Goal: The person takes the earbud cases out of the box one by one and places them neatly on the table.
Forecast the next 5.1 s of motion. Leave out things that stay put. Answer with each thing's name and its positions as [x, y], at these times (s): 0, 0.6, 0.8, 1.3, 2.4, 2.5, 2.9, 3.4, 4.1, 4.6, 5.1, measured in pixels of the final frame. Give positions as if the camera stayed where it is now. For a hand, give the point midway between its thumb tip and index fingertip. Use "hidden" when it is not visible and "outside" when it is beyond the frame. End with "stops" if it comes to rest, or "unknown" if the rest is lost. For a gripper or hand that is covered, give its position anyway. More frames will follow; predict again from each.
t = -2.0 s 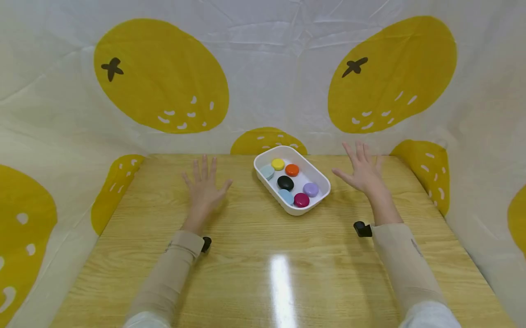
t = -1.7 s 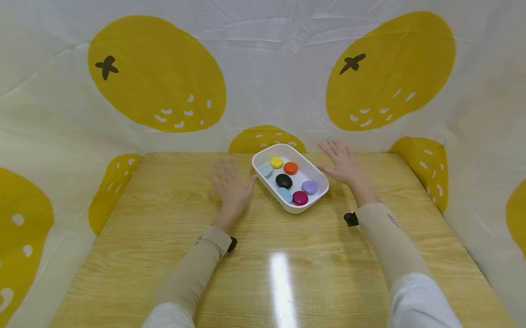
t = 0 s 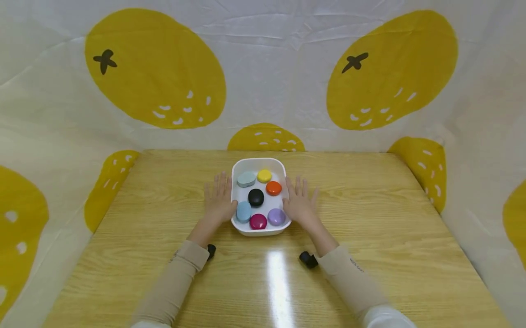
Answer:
white plastic box: [260, 197] [226, 216] [218, 222] [210, 231] stops
black earbud case: [256, 198] [226, 215] [218, 221] [210, 230] [210, 230] [210, 230] [210, 230] [210, 230] [259, 186] [281, 193] [283, 194]
pale gray-green earbud case: [246, 179] [222, 193] [215, 197] [207, 205] stops
orange earbud case: [274, 188] [248, 208] [241, 213] [235, 220] stops
yellow earbud case: [264, 175] [242, 191] [236, 196] [230, 203] stops
magenta earbud case: [258, 221] [220, 244] [212, 250] [204, 260] stops
lavender earbud case: [276, 217] [242, 241] [233, 247] [227, 257] stops
left hand: [231, 188] [197, 205] [189, 210] [181, 217] stops
right hand: [285, 188] [254, 212] [246, 219] unknown

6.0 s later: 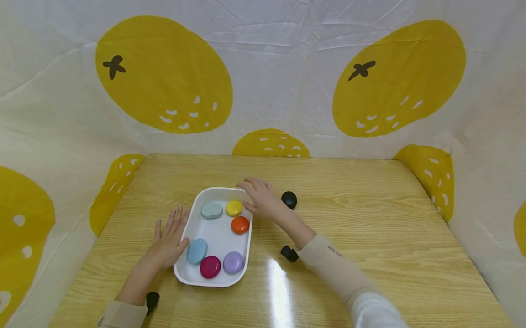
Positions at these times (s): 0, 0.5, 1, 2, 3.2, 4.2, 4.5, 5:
pale gray-green earbud case: [211, 210] [211, 210] [210, 210] [210, 209] [310, 192] [309, 198] stops
right hand: [238, 196] [205, 214] [203, 217] [203, 213] [303, 193] [302, 198] [284, 189] [234, 209]

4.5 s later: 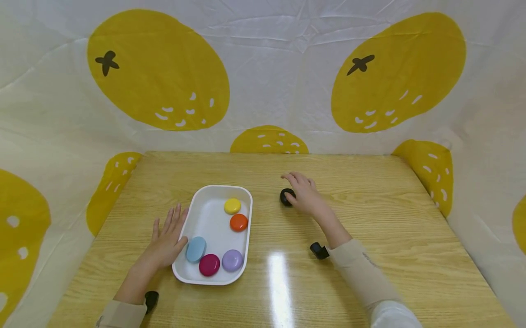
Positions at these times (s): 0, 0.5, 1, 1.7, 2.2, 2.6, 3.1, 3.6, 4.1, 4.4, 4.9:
orange earbud case: [238, 222] [238, 222] [238, 222] [236, 223] [235, 223] [232, 214] [280, 188] [326, 186] [331, 195] stops
right hand: [282, 187] [233, 207] [222, 219] [226, 226] [226, 229] [223, 218] [272, 189] [320, 185] [328, 196] stops

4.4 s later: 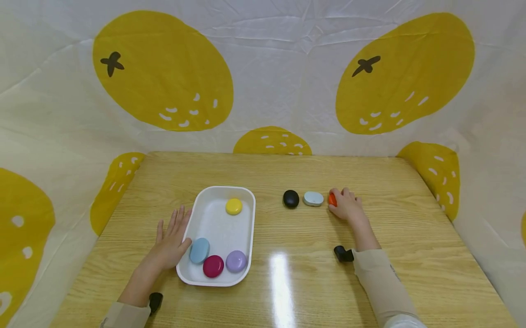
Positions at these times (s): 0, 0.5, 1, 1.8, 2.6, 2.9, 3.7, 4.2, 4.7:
yellow earbud case: [233, 206] [233, 206] [233, 206] [233, 206] hidden hidden [264, 188] [327, 183] [356, 194]
right hand: [330, 199] [329, 196] [290, 182] [224, 203] [226, 213] [227, 213] [258, 192] [321, 185] [352, 194]

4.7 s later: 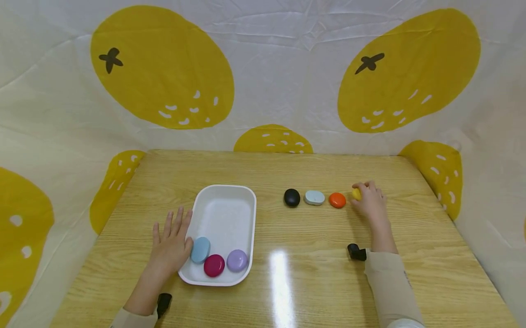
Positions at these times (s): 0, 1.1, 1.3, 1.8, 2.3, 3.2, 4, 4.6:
magenta earbud case: [214, 265] [214, 265] [214, 265] [214, 265] [214, 265] [214, 267] [226, 244] [285, 213]
right hand: [354, 194] [353, 198] [348, 191] [275, 206] [224, 250] [209, 276] [221, 253] [278, 218]

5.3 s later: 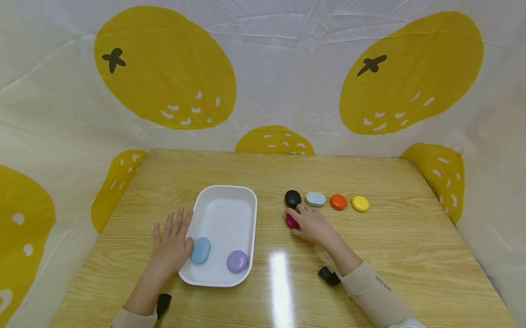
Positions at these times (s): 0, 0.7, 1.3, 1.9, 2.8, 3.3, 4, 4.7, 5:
lavender earbud case: [238, 261] [238, 261] [238, 261] [238, 261] [234, 263] [236, 231] [308, 209] [314, 219] [314, 219]
right hand: [288, 224] [283, 218] [230, 255] [225, 276] [225, 273] [230, 237] [301, 213] [309, 223] [309, 222]

